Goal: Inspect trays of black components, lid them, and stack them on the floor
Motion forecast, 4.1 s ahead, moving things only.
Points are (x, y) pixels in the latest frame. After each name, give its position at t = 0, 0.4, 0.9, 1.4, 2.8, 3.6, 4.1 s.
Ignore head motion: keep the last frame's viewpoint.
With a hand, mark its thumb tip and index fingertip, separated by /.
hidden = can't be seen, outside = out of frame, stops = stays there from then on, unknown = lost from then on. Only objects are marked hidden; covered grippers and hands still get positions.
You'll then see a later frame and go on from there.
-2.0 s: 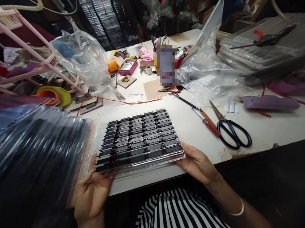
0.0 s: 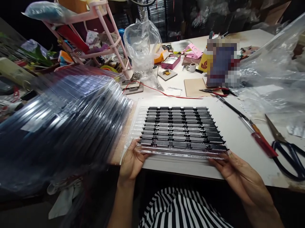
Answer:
clear tray of black components: (180, 131) (180, 132) (180, 130) (180, 129) (173, 141) (167, 149) (173, 142)
left hand: (136, 140)/(142, 139) (137, 140)/(142, 139) (137, 140)/(142, 139) (136, 140)/(141, 140) (130, 145)/(133, 136) (153, 128)/(149, 119) (146, 120)/(144, 110)
right hand: (227, 153)/(222, 150) (228, 152)/(221, 148) (228, 152)/(220, 147) (230, 151)/(217, 149) (198, 188)/(189, 195) (198, 176)/(186, 157) (232, 167)/(218, 156)

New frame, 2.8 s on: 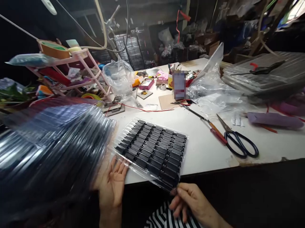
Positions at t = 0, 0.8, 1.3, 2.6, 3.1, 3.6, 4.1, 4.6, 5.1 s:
clear tray of black components: (152, 151) (146, 159) (152, 151) (154, 150) (154, 144) (155, 144) stops
left hand: (112, 164)/(116, 154) (133, 143)/(130, 135) (125, 136)/(124, 128) (120, 136)/(119, 132) (112, 138)/(113, 132) stops
right hand: (176, 187)/(173, 200) (172, 175)/(163, 162) (193, 159)/(184, 154) (182, 121)/(180, 119) (185, 119)/(182, 115) (188, 117)/(185, 115) (187, 118)/(186, 115) stops

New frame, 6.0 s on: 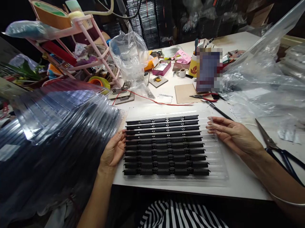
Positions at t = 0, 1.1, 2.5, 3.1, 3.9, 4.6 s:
clear tray of black components: (169, 147) (171, 150) (172, 155) (175, 160) stops
clear ribbed plastic lid: (64, 104) (64, 104) (64, 104) (64, 104) (72, 95) (117, 102)
left hand: (123, 133)/(125, 130) (131, 136)/(125, 131) (129, 143)/(129, 139) (102, 141)/(104, 129) (104, 133)/(106, 125) (142, 154)/(146, 138)
right hand: (212, 124)/(211, 119) (215, 124)/(213, 118) (213, 140)/(212, 135) (217, 158)/(211, 148) (218, 153)/(208, 145) (175, 185)/(169, 158)

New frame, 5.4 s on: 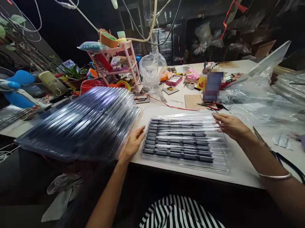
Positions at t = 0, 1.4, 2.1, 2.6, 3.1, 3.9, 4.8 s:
clear tray of black components: (181, 142) (181, 142) (187, 165) (178, 133) (176, 145) (175, 141) (178, 141)
clear ribbed plastic lid: (183, 138) (178, 138) (183, 164) (174, 133) (176, 145) (176, 142) (183, 141)
left hand: (145, 133)/(146, 126) (182, 135)/(176, 120) (134, 161)/(145, 148) (133, 132)/(136, 128) (149, 127)/(145, 131) (148, 135)/(146, 127) (145, 139)/(148, 133)

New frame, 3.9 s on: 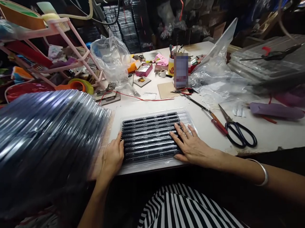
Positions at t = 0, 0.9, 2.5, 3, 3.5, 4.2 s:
clear tray of black components: (153, 139) (156, 139) (160, 138) stops
clear ribbed plastic lid: (156, 139) (161, 138) (172, 105) (175, 103) (180, 97) (138, 105)
left hand: (122, 141)/(120, 132) (119, 148)/(123, 138) unknown
right hand: (174, 156)/(171, 133) (193, 121)/(190, 114) (217, 117)/(210, 112) (218, 117)/(212, 111) (220, 118)/(215, 111) (200, 105)/(192, 99)

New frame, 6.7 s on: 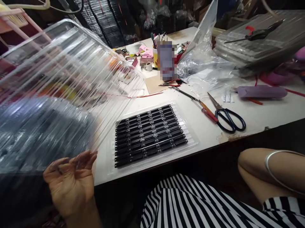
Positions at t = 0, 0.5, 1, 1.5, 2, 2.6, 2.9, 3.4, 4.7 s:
clear ribbed plastic lid: (67, 98) (70, 101) (71, 103) (60, 100) (149, 133) (151, 134) (152, 134) (151, 135) (148, 137)
left hand: (77, 158)/(67, 158) (77, 158)/(67, 158) (76, 156)/(71, 156) (60, 163)/(62, 159) (103, 156)/(106, 150) (124, 140)/(118, 131) (127, 139)/(118, 129) (128, 140)/(119, 128) (118, 144)/(116, 130)

